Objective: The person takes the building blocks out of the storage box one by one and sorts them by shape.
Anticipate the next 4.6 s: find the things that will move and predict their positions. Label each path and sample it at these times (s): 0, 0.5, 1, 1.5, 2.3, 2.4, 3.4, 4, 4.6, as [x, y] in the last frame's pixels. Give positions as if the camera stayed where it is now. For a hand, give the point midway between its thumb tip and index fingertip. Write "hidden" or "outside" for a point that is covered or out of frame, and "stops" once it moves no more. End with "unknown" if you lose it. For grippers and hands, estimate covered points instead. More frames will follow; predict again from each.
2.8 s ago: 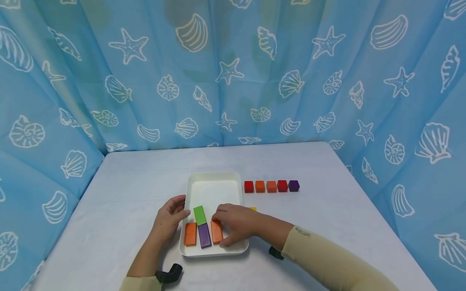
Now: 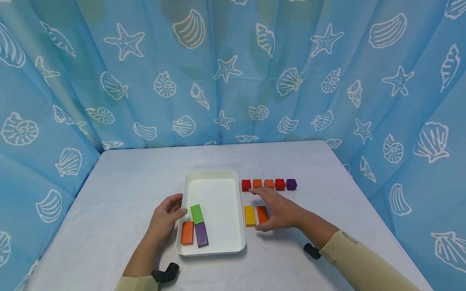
right hand: [254, 207] [244, 205] [225, 212] [204, 229] [205, 231] [205, 230] [203, 233] [205, 233] [213, 227]

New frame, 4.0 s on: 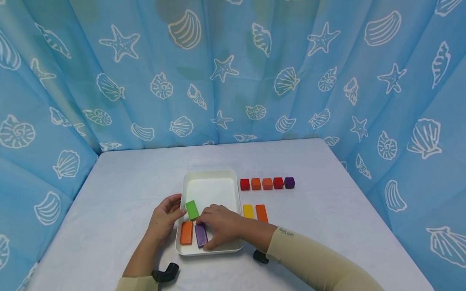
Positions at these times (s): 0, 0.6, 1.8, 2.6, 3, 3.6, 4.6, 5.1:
purple rectangular block: [201, 235] [209, 230] [258, 208] [274, 212] [273, 212] [273, 212] [270, 209] [270, 209]
right hand: [205, 232] [212, 227] [258, 209] [273, 211] [274, 212] [273, 212] [269, 212] [243, 209]

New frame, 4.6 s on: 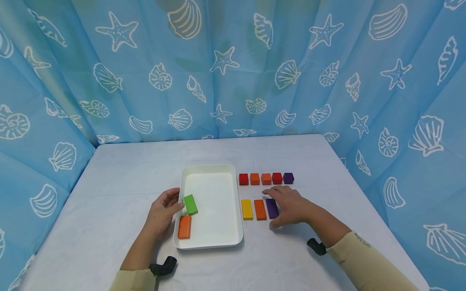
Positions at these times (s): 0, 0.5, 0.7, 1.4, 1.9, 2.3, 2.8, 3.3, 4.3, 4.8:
green rectangular block: [190, 205] [190, 205] [190, 205] [190, 205] [190, 204] [189, 205] [194, 204] [199, 197] [234, 192] [248, 195]
right hand: [268, 207] [241, 204] [229, 206] [202, 200] [195, 203] [195, 204] [199, 203] [203, 197] [237, 192] [249, 197]

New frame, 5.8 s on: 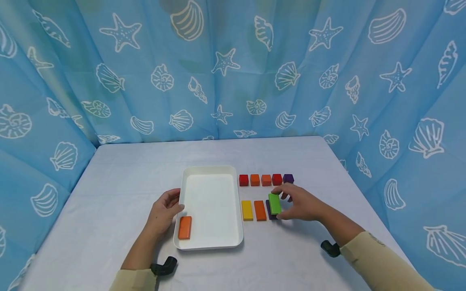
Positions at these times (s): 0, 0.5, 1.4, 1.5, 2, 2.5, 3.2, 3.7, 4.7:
green rectangular block: [275, 204] [285, 207] stops
right hand: [275, 204] [284, 206] [284, 206] [284, 206] [282, 204] [265, 198] [234, 201] [212, 210] [191, 227]

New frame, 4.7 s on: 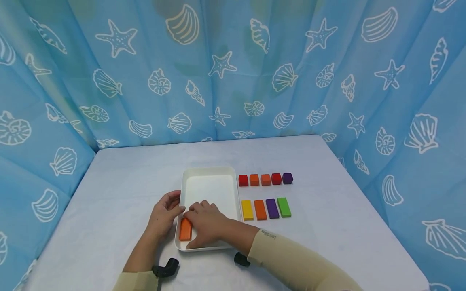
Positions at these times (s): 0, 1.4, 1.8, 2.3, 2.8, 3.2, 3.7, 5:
orange rectangular block: [186, 230] [197, 222] [212, 217] [229, 209] [239, 205] [250, 205] [268, 206] [295, 206]
right hand: [191, 229] [200, 222] [213, 217] [230, 208] [240, 204] [250, 204] [267, 204] [294, 203]

